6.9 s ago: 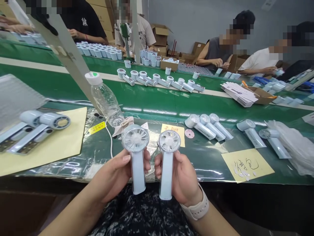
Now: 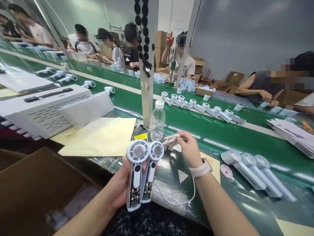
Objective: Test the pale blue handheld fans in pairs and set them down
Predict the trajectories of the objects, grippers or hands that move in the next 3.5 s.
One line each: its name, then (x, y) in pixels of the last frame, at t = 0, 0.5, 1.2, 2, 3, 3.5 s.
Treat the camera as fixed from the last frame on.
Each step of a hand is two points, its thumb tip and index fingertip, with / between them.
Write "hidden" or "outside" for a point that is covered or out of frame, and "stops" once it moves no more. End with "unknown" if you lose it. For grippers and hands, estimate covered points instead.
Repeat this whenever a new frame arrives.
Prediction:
pale blue handheld fan: (136, 170) (157, 205) (145, 196) (138, 189) (160, 169) (160, 174)
pale blue handheld fan: (152, 167) (176, 216) (164, 204) (155, 190) (176, 160) (175, 160)
white wiping cloth: (171, 141) (178, 179) (191, 187) (166, 176) (188, 162) (188, 162)
white charging cable: (169, 202) (169, 202) (169, 202) (169, 202) (167, 223) (164, 219)
left hand: (130, 158)/(146, 168) (157, 177)/(167, 215) (142, 173)/(153, 209) (133, 165)/(148, 197) (144, 158)/(167, 168) (143, 172)/(169, 172)
right hand: (176, 137)/(175, 139) (168, 184)/(159, 159) (179, 165)/(165, 166) (167, 152)/(158, 157) (172, 216)/(172, 224) (171, 206)/(165, 221)

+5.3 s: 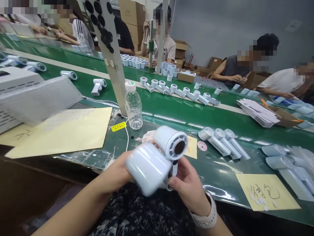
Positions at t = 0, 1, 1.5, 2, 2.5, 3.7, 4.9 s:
pale blue handheld fan: (147, 170) (153, 158) (148, 156) (152, 158) (154, 160) (152, 165) (147, 151)
pale blue handheld fan: (173, 152) (182, 160) (178, 166) (178, 164) (182, 163) (180, 170) (169, 171)
left hand: (145, 166)/(150, 147) (162, 174)/(163, 161) (156, 161)/(156, 151) (160, 165)/(160, 160) (159, 159)/(156, 152) (157, 170)/(165, 163) (169, 163)/(159, 154)
right hand: (165, 176)/(165, 153) (179, 169)/(175, 160) (176, 166)/(170, 164) (178, 168)/(170, 163) (188, 157)/(175, 160) (174, 180)/(176, 161) (161, 180)/(175, 151)

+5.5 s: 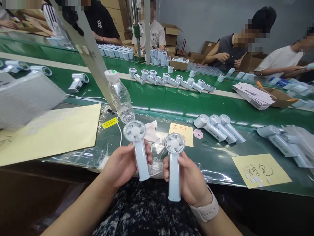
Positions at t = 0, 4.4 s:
pale blue handheld fan: (174, 164) (196, 174)
right hand: (175, 155)/(169, 153) (177, 170)/(172, 160)

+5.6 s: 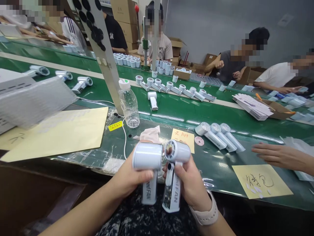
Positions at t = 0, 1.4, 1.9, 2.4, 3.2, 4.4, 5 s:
bubble wrap bags: (38, 104) (38, 104) (38, 104) (38, 104) (34, 101) outside outside
yellow sticker sheet: (63, 133) (63, 133) (63, 133) (63, 133) (41, 140) (52, 136) (63, 138)
left hand: (156, 175)/(158, 148) (146, 162)/(149, 156) (60, 136)/(58, 131) outside (16, 111)/outside outside outside

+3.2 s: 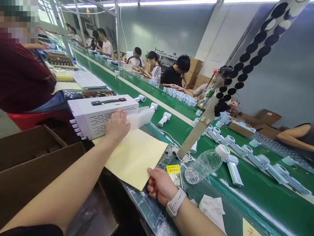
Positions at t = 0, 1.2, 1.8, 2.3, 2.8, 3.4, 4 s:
bubble wrap bags: (137, 119) (74, 114) (120, 132) (144, 117) (138, 118) (135, 122) (135, 120)
yellow sticker sheet: (135, 157) (140, 155) (145, 161) (147, 156) (142, 156) stops
left hand: (128, 123)/(125, 112) (68, 129)/(72, 116) (112, 145)/(115, 132) (134, 120)/(133, 113) (128, 119)/(125, 111) (125, 123)/(124, 114) (126, 120)/(124, 114)
right hand: (144, 167)/(150, 173) (160, 128)/(152, 123) (136, 206)/(140, 188) (130, 202)/(143, 172) (146, 196)/(144, 184) (149, 193)/(145, 183) (139, 196)/(145, 172)

